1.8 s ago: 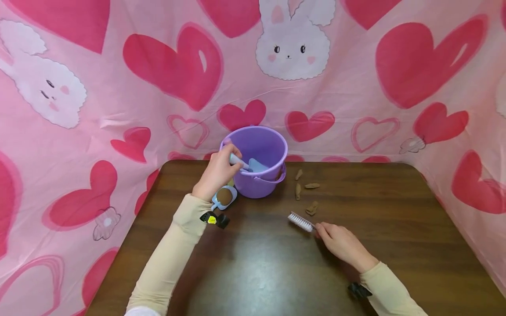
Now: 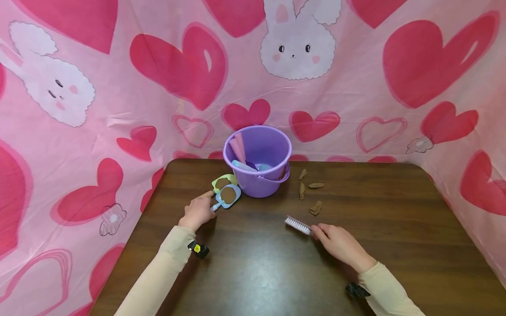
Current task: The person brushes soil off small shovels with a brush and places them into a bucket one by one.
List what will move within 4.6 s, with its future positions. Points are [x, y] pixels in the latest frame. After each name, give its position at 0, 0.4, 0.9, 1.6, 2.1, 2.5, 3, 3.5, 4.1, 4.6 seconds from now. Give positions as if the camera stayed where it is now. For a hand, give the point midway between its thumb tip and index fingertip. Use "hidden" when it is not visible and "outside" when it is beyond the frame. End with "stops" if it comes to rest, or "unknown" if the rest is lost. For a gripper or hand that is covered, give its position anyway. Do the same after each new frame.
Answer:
pink scrubbing brush: [303, 228] [302, 229] [302, 224] [301, 207] [294, 214] [298, 209] [296, 212] [300, 207] stops
light blue plastic shovel: [225, 198] [227, 200] [234, 206] [269, 210] [280, 211] stops
left hand: [213, 213] [215, 216] [222, 219] [255, 225] [270, 225] stops
right hand: [316, 236] [315, 237] [314, 235] [311, 222] [303, 225] [310, 223] [307, 225] [311, 221] stops

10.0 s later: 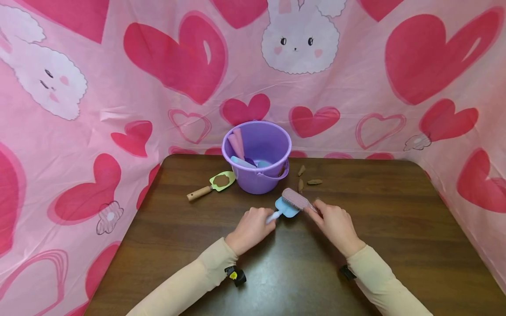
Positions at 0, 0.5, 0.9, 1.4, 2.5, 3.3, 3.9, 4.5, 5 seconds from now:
pink scrubbing brush: [300, 202] [313, 195] [309, 201] [299, 209] [309, 200] [314, 195] [309, 216] [315, 204] [306, 214]
light blue plastic shovel: [284, 209] [286, 210] [287, 211] [287, 211] [288, 209] [291, 206] [291, 201] stops
left hand: [272, 224] [274, 226] [275, 226] [275, 225] [277, 223] [279, 220] stops
right hand: [314, 214] [323, 210] [321, 214] [313, 220] [321, 214] [324, 210] [310, 226] [317, 219] [311, 226]

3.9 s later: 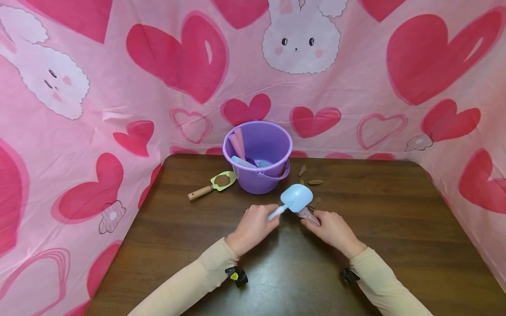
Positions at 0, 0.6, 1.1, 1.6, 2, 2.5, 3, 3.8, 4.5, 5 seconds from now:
pink scrubbing brush: [309, 216] [316, 204] [307, 214] [311, 212] [318, 204] [309, 212] [319, 207] [313, 206] [311, 209] [312, 210]
light blue plastic shovel: [292, 201] [291, 199] [291, 199] [292, 201] [291, 200] [294, 199] [293, 204] [265, 151] [256, 156] [244, 162]
left hand: [279, 216] [277, 216] [279, 217] [279, 218] [278, 219] [280, 218] [280, 219] [249, 167] [238, 158] [244, 157]
right hand: [311, 226] [318, 219] [311, 226] [315, 226] [323, 220] [310, 225] [321, 222] [328, 219] [324, 223] [324, 224]

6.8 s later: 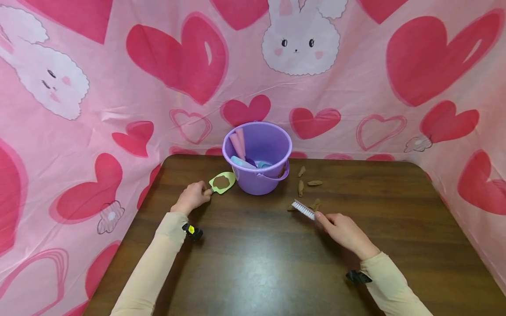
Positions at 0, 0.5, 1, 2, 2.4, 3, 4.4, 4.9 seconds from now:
pink scrubbing brush: [308, 212] [308, 212] [308, 210] [298, 209] [296, 209] [300, 203] [301, 199] [308, 197]
green shovel with wooden handle: [213, 187] [217, 197] [231, 208] [278, 211] [284, 210] stops
left hand: [206, 195] [210, 207] [221, 217] [268, 223] [276, 222] stops
right hand: [321, 226] [321, 224] [320, 225] [309, 225] [306, 224] [312, 218] [315, 213] [319, 211]

